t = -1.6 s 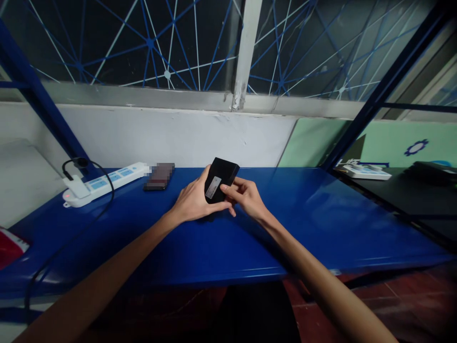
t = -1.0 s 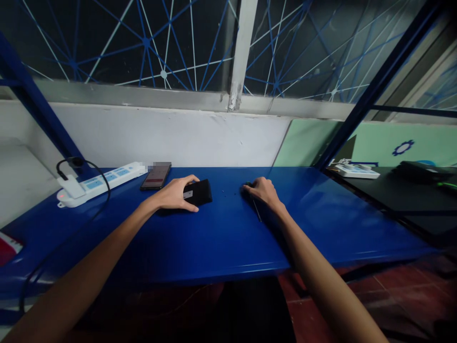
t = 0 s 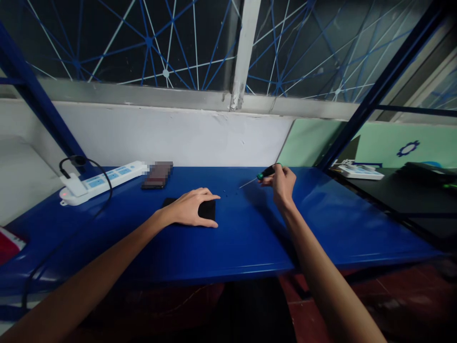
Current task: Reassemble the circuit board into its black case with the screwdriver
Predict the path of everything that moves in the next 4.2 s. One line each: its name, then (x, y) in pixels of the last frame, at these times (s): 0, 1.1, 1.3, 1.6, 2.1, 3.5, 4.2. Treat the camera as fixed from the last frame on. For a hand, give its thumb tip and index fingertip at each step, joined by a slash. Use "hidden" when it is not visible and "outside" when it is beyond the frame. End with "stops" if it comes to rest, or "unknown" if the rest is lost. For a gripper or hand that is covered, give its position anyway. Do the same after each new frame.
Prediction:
green and black screwdriver: (260, 177) (258, 179) (258, 179) (256, 178) (247, 179) (238, 180) (238, 181)
left hand: (217, 227)/(222, 198) (219, 228)/(224, 199) (219, 228)/(224, 200) (220, 213)/(222, 197) (218, 204)/(220, 198) (215, 200)/(216, 201) (216, 199)/(217, 201)
right hand: (272, 166)/(272, 169) (269, 169)/(270, 167) (267, 169)/(269, 168) (266, 167)/(268, 167) (256, 166)/(259, 169) (248, 167)/(251, 168) (250, 167)/(255, 169)

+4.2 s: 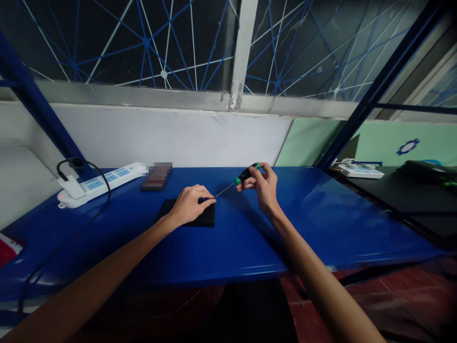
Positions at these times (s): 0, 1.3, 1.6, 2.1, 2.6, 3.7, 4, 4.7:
black rectangular case: (186, 212) (187, 212) (188, 212) (195, 198) (196, 198) (189, 206) (185, 207) (184, 209)
green and black screwdriver: (238, 181) (248, 177) (252, 175) (246, 175) (245, 176) (242, 184) (238, 190) (237, 195)
left hand: (216, 200)/(216, 201) (217, 228)/(222, 193) (218, 228)/(222, 194) (215, 208)/(216, 174) (216, 210)/(217, 176) (219, 218)/(220, 184) (216, 219)/(217, 186) (215, 221)/(217, 189)
right hand: (249, 167)/(254, 169) (261, 161)/(261, 168) (266, 160)/(265, 168) (261, 161)/(261, 167) (259, 162)/(259, 168) (249, 169)/(254, 178) (243, 179)/(249, 189) (241, 195)/(247, 193)

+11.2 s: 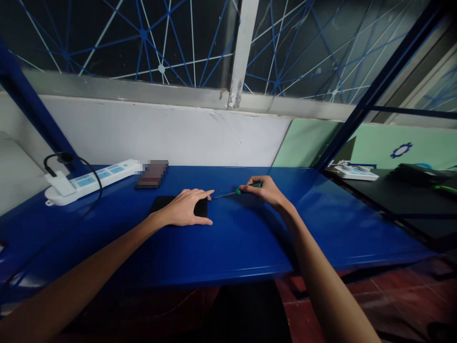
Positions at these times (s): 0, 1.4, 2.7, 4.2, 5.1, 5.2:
black rectangular case: (179, 209) (179, 209) (179, 208) (186, 192) stops
left hand: (213, 223)/(216, 191) (211, 201)/(212, 191) (209, 197)/(212, 199) (203, 200)/(206, 172) (204, 202)/(208, 176) (205, 203)/(209, 178)
right hand: (239, 187)/(247, 191) (241, 186)/(248, 190) (239, 185)/(246, 190) (243, 183)/(249, 187) (242, 190)/(244, 182) (241, 190)/(244, 182)

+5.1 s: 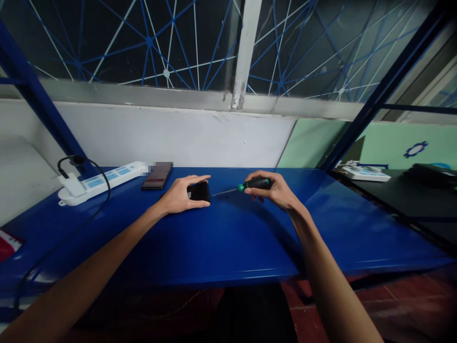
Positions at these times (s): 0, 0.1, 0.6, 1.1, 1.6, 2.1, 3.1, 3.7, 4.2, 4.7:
black rectangular case: (191, 194) (191, 196) (184, 204) stops
green and black screwdriver: (241, 188) (241, 189) (240, 202) stops
left hand: (208, 203)/(212, 177) (210, 205)/(213, 179) (211, 213)/(216, 189) stops
right hand: (246, 191)/(248, 184) (246, 192)/(248, 184) (244, 195)/(252, 205) (244, 195)/(252, 206) (246, 208)/(249, 198) (244, 197)/(249, 200) (243, 204)/(249, 198) (244, 199)/(251, 201) stops

